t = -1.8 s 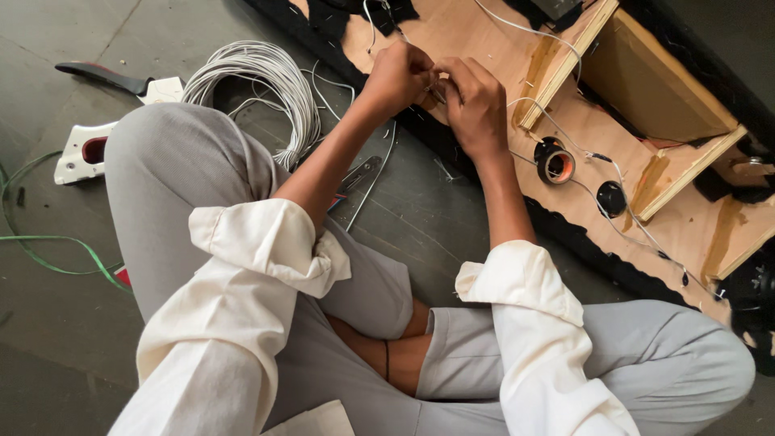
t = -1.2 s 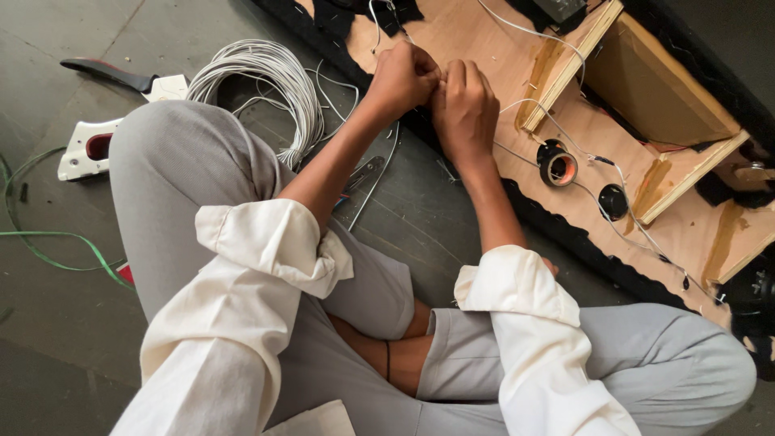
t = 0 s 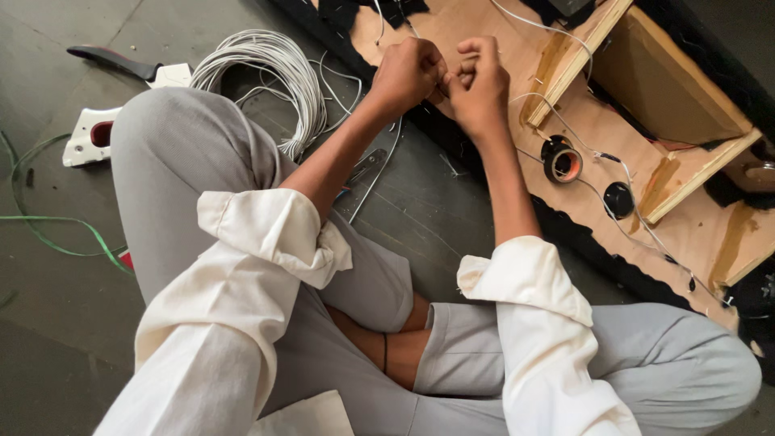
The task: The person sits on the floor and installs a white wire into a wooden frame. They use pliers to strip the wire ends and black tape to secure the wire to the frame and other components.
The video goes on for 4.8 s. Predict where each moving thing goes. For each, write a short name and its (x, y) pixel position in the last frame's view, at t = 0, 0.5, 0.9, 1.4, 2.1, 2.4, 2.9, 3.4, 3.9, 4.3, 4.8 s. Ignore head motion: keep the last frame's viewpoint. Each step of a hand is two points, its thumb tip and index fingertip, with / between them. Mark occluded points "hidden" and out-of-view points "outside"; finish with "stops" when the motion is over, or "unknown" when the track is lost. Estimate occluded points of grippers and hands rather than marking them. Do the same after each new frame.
left hand: (430, 70)/(437, 69) (435, 71)/(433, 69) (432, 73)/(434, 66) (436, 65)/(435, 63) (427, 66)/(427, 61) (435, 65)/(427, 55) (433, 67)/(431, 57) (434, 67)/(426, 51) (432, 71)/(416, 53) (428, 73)/(420, 53) (432, 70)/(421, 49)
right hand: (447, 72)/(462, 46) (451, 71)/(474, 42) (447, 73)/(466, 58) (461, 60)/(470, 45) (451, 68)/(462, 57) (449, 68)/(461, 55) (450, 70)/(452, 61) (444, 72)/(450, 69) (449, 78)/(457, 67) (447, 75)/(450, 77) (445, 78)/(453, 71)

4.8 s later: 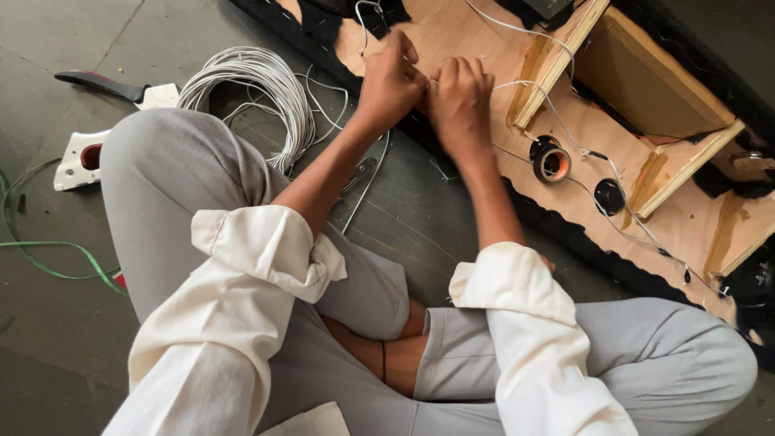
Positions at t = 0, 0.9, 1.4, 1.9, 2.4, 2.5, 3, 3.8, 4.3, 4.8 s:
left hand: (421, 75)/(409, 55) (424, 70)/(420, 63) (419, 64)/(412, 63) (421, 55)/(417, 53) (421, 77)/(418, 73) (422, 76)/(418, 73) (421, 72)/(418, 69) (426, 78)/(416, 74) (425, 82)/(418, 80) (431, 67)/(421, 67)
right hand: (434, 83)/(441, 76) (435, 74)/(451, 57) (427, 73)/(432, 71) (432, 73)/(437, 73) (432, 76)/(433, 72) (432, 77)/(432, 71) (420, 94)/(428, 85) (431, 75)/(440, 76) (443, 73)/(463, 44) (440, 70)/(452, 36)

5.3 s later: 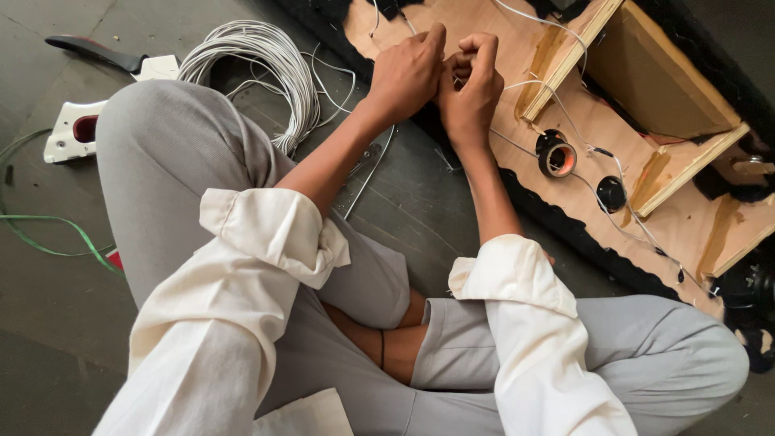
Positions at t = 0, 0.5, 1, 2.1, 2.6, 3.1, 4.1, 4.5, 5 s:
thin white wire: (447, 75) (442, 75) (440, 76) (434, 78) (431, 76) (434, 76) (435, 68) (441, 79) (461, 95)
black tape roll with orange core: (559, 159) (559, 159) (559, 159) (559, 159) (559, 159) (559, 159) (559, 159) (542, 153) (518, 146)
left hand: (439, 59)/(433, 43) (440, 68)/(433, 52) (431, 60)/(427, 56) (430, 65)/(421, 64) (427, 64)/(420, 62) (427, 65)/(420, 64) (430, 64)/(424, 58) (430, 62)/(430, 59) (502, 153)/(502, 114)
right hand: (447, 60)/(463, 47) (452, 55)/(465, 52) (451, 61)/(446, 53) (439, 67)/(444, 66) (445, 62)/(461, 39) (445, 66)/(467, 30) (436, 86)/(442, 71) (539, 97)/(548, 82) (520, 175)/(531, 156)

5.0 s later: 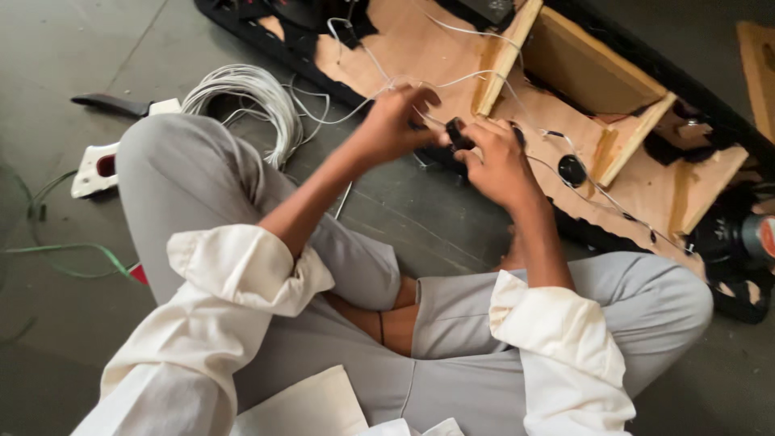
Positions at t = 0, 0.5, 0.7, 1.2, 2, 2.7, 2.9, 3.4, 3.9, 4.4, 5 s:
thin white wire: (395, 87) (395, 87) (395, 87) (395, 87) (395, 87) (395, 87) (395, 87) (376, 92) (374, 96) (374, 93) (370, 89)
black tape roll with orange core: (458, 134) (435, 148) (447, 149) (445, 142) hidden hidden (510, 155) stops
short strip of black tape: hidden hidden hidden hidden hidden (421, 111) (423, 110) (408, 54) (374, 75) (372, 75) (367, 71)
left hand: (439, 140)/(431, 108) (401, 109)/(404, 120) (428, 151)/(426, 144) (422, 158)/(421, 146) (449, 170)/(451, 155) (379, 95)/(425, 103) (383, 89)/(430, 96) (352, 65)/(349, 63) (364, 89)/(367, 83) (370, 91)/(366, 86) (372, 94)/(366, 89)
right hand: (461, 157)/(465, 138) (442, 153)/(444, 142) (439, 159)/(436, 141) (439, 159)/(441, 129) (457, 134)/(453, 134) (457, 108)/(462, 105) (425, 107)/(423, 115) (413, 61)/(412, 54) (380, 82)/(375, 73) (378, 84)/(374, 76) (374, 83)/(369, 77)

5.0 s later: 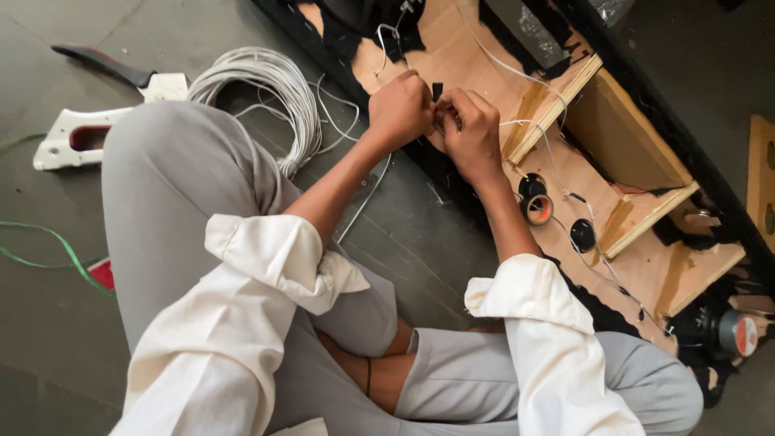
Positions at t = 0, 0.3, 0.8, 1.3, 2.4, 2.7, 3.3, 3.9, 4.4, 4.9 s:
short strip of black tape: (437, 92) (436, 100) (445, 108) hidden (445, 98) (438, 103) (441, 108) (443, 113) (446, 108) (448, 95)
left hand: (430, 114)/(425, 107) (426, 107)/(424, 99) (433, 107)/(433, 104) (430, 108)/(432, 102) (438, 96)/(440, 85) (434, 92)/(429, 78) (429, 108)/(436, 103) (431, 105)/(438, 103) (432, 105)/(437, 98) (436, 97)/(437, 94)
right hand: (446, 110)/(443, 104) (441, 114)/(442, 110) (450, 109)/(450, 99) (444, 118)/(442, 106) (448, 111)/(462, 86) (446, 117)/(442, 102) (448, 114)/(447, 110) (452, 110)/(454, 96) (453, 104)/(451, 99) (454, 99)/(451, 83)

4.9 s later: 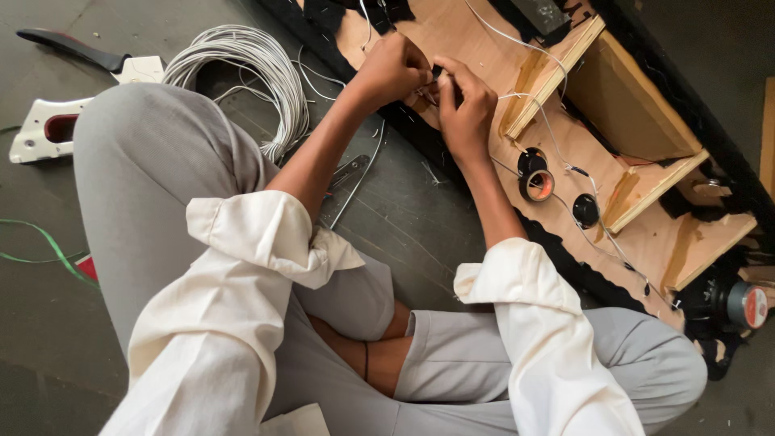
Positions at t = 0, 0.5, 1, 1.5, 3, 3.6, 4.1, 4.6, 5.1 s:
short strip of black tape: (437, 71) (437, 72) (435, 87) (432, 86) (437, 71) hidden hidden hidden (434, 82)
right hand: (443, 75)/(439, 58) (437, 88)/(433, 77) (443, 81)/(440, 78) (440, 85)/(437, 67) (437, 82)/(433, 72) (441, 80)/(447, 78) (442, 84)/(443, 70) (444, 77)/(445, 81) (439, 86)/(440, 82)

